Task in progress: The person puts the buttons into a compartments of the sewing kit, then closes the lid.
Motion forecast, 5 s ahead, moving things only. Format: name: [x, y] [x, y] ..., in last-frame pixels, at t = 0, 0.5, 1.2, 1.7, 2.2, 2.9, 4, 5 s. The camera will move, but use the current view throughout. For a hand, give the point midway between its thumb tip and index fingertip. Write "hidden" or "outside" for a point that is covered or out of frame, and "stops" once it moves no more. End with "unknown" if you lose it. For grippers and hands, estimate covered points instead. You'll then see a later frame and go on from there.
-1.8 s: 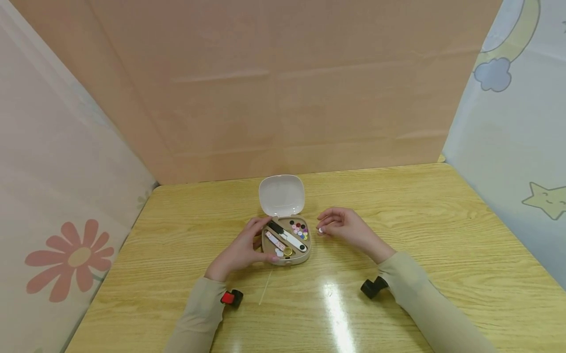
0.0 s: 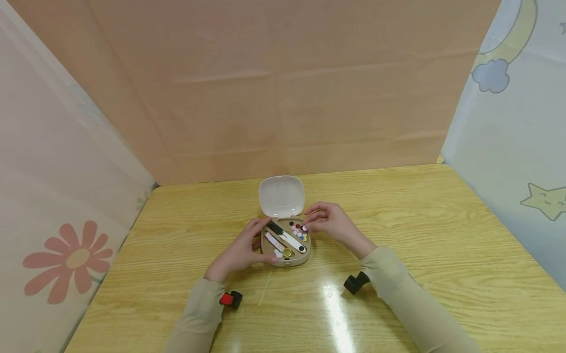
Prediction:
white hinged sewing kit lid: [281, 196] [281, 196] [281, 196] [281, 196] [281, 196] [281, 196] [282, 203] [284, 232]
right hand: [310, 222] [309, 222] [316, 219] [333, 207] [339, 195] [322, 175] [324, 178] [325, 193]

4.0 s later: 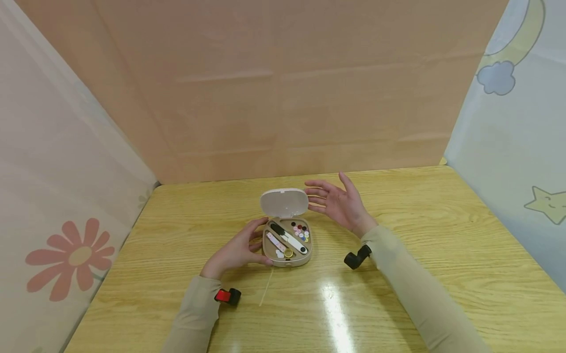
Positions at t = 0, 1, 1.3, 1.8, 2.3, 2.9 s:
white hinged sewing kit lid: [284, 203] [286, 233] [287, 237] stops
right hand: [327, 179] [327, 194] [326, 198] [324, 199] [308, 212] [290, 244]

